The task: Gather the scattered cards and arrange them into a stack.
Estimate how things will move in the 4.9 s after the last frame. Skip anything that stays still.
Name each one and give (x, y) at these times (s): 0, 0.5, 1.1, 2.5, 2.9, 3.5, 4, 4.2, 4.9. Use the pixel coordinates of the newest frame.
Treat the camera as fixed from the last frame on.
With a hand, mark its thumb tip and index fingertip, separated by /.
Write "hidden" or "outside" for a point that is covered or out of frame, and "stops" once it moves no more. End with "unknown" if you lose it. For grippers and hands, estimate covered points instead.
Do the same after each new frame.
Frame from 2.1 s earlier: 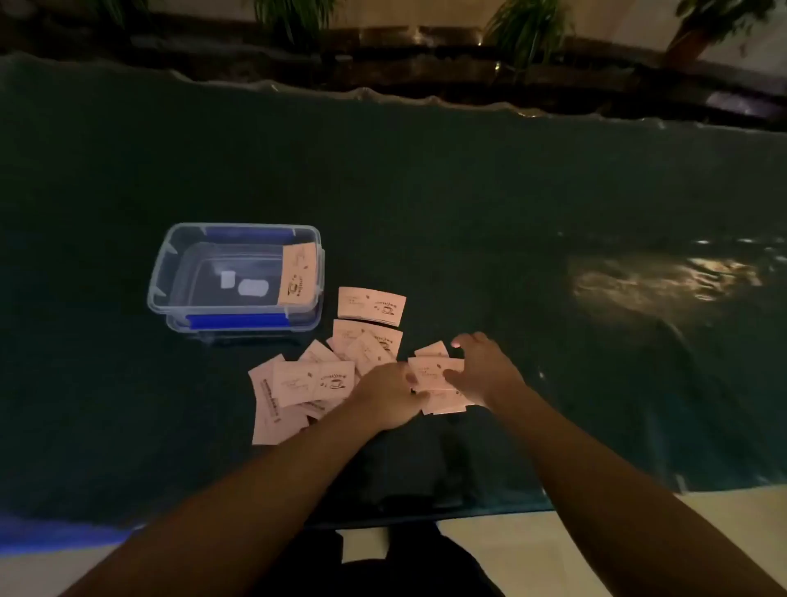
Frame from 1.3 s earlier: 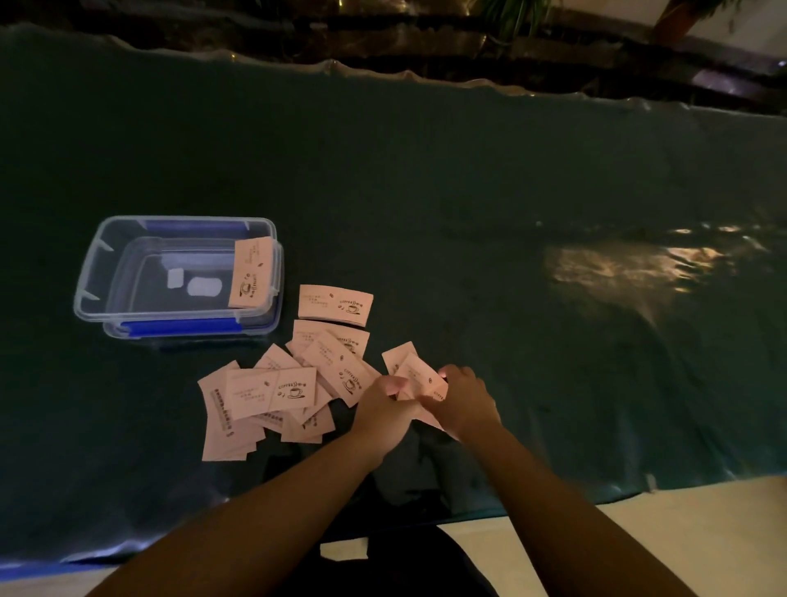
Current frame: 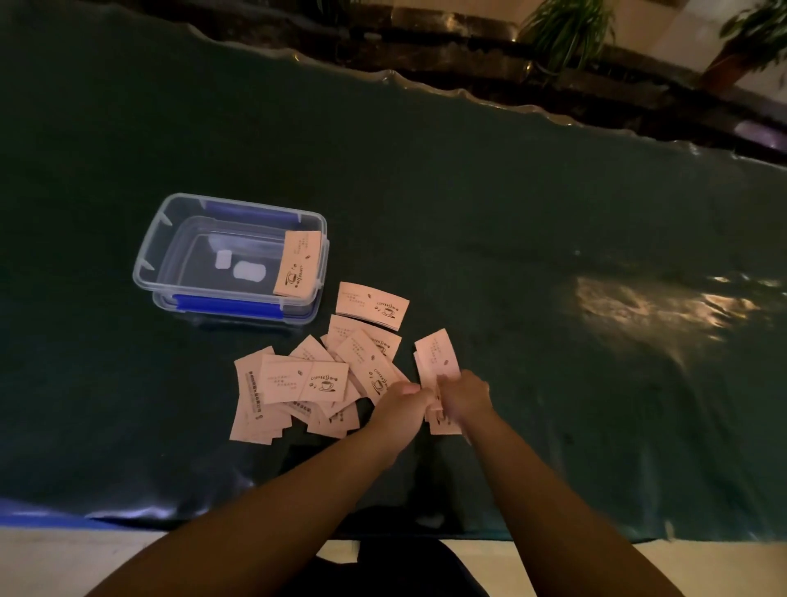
stack of pink paper cards: (439, 374) (390, 366) (360, 360) (380, 365) (325, 374) (316, 384) (342, 380) (375, 373) (375, 381)
right hand: (442, 376)/(446, 383) (397, 360)/(398, 367) (366, 358)/(367, 337) (380, 361)/(381, 350) (322, 366)/(328, 353) (306, 384)/(324, 358) (335, 371)/(344, 356) (367, 364)/(376, 357) (363, 371)/(373, 360)

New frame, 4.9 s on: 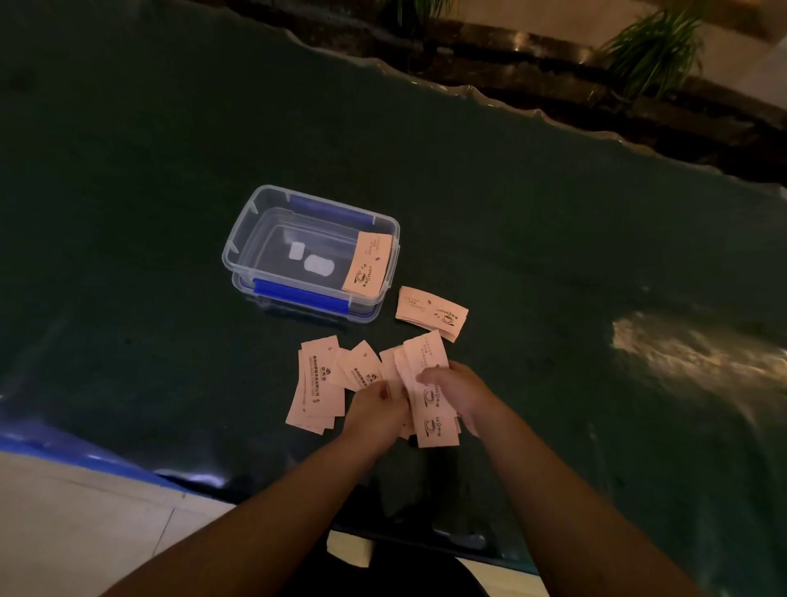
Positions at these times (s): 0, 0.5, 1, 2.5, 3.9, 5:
stack of pink paper cards: (429, 389) (424, 388) (408, 387) (381, 388) (338, 385) (366, 378)
left hand: (403, 392)/(410, 393) (409, 407)/(406, 388) (391, 406)/(386, 399) (360, 402)/(356, 387) (309, 375)/(306, 382) (367, 350)/(364, 362)
right hand: (418, 378)/(426, 368) (414, 378)/(428, 377) (396, 387)/(408, 370) (363, 394)/(370, 358) (324, 372)/(338, 361) (368, 370)/(370, 348)

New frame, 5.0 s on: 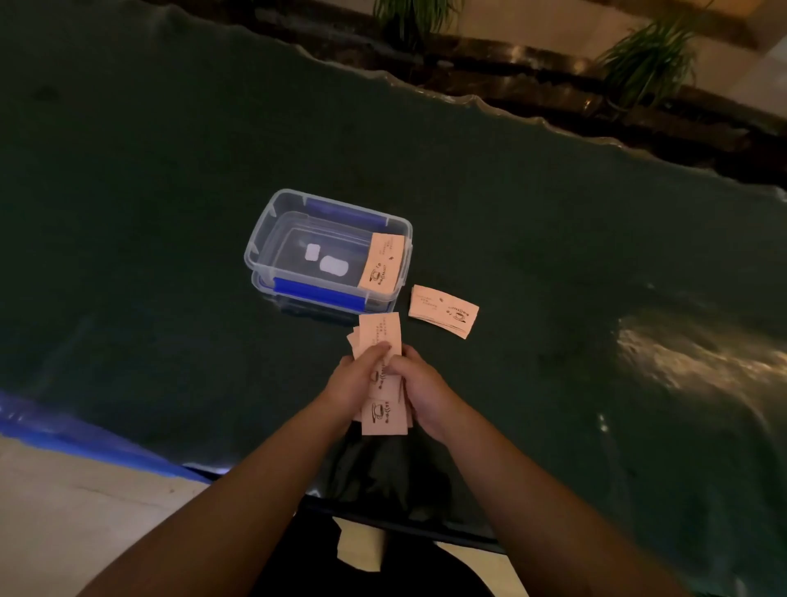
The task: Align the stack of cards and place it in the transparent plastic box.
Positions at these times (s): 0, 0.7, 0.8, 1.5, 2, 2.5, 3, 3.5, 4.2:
stack of pink paper cards: (382, 373) (440, 336) (450, 329) (454, 302) (444, 303) (454, 308) (462, 324) (457, 337) (444, 337)
left hand: (383, 345)/(379, 358) (443, 327)/(437, 324) (454, 325)/(447, 322) (435, 285)/(419, 292) (425, 287)/(416, 290) (443, 292)/(434, 293) (454, 307)/(444, 297) (478, 360)/(458, 309) (459, 387)/(444, 299)
right hand: (385, 364)/(385, 344) (454, 350)/(479, 339) (464, 344)/(488, 331) (466, 303)/(475, 296) (454, 298)/(461, 308) (466, 310)/(465, 312) (474, 337)/(466, 328) (457, 373)/(459, 333) (440, 337)/(460, 307)

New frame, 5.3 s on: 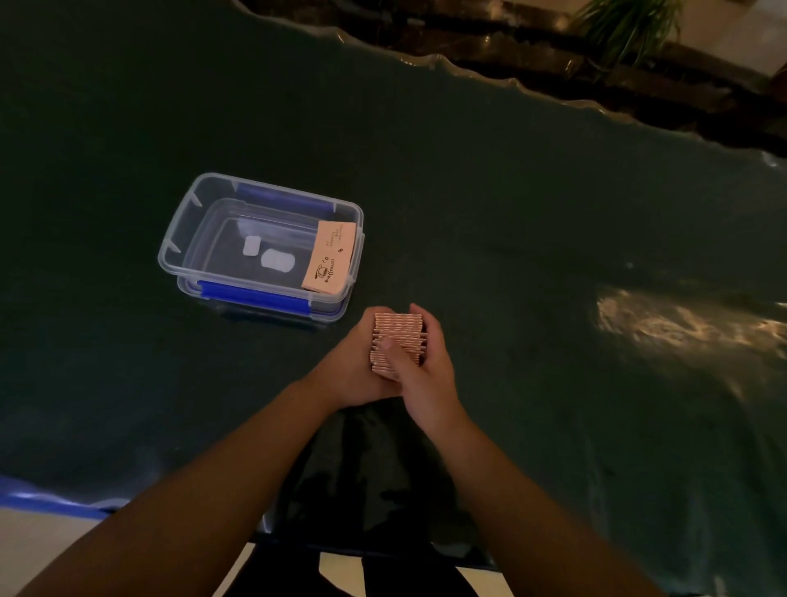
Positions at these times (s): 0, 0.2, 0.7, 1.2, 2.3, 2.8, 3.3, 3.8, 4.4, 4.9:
stack of pink paper cards: (397, 343) (390, 340) (391, 337) (379, 342) (410, 368) (412, 363) (411, 366) (408, 371) (410, 369) (417, 371)
left hand: (415, 390)/(401, 310) (413, 394)/(391, 295) (409, 381)/(396, 312) (395, 376)/(380, 314) (393, 403)/(375, 318) (393, 399)/(388, 308) (391, 398)/(386, 314) (399, 403)/(372, 312) (397, 400)/(382, 307) (391, 407)/(390, 330)
right hand: (382, 341)/(405, 306) (381, 332)/(397, 310) (374, 331)/(399, 304) (371, 368)/(394, 319) (419, 405)/(451, 337) (415, 407)/(454, 327) (418, 407)/(449, 331) (420, 404)/(460, 334) (417, 405)/(454, 335) (425, 416)/(442, 350)

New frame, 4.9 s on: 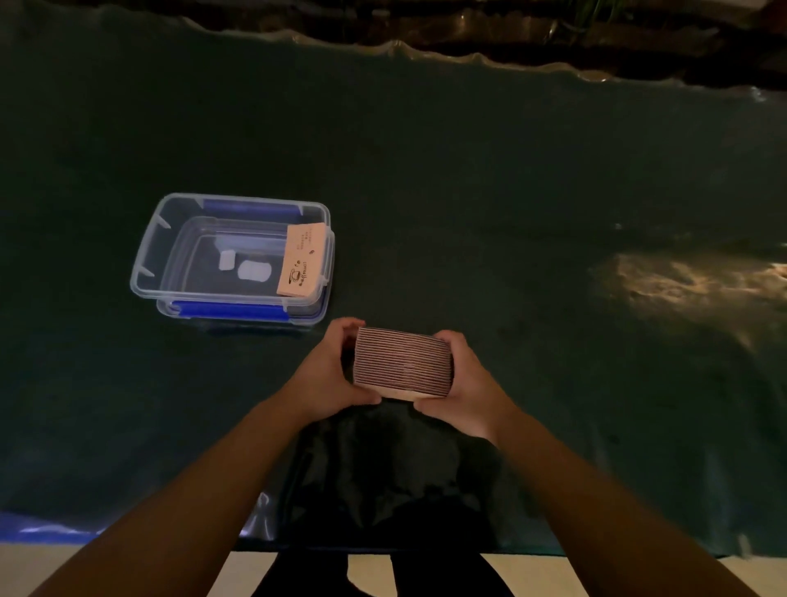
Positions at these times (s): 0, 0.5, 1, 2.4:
stack of pink paper cards: (402, 363) (403, 323) (304, 288) (253, 259)
left hand: (379, 402)/(370, 325) (410, 351)/(387, 295) (302, 293)/(303, 265) (253, 236)/(259, 240)
right hand: (414, 407)/(426, 339) (409, 385)/(417, 331) (308, 286)/(320, 287) (265, 240)/(266, 255)

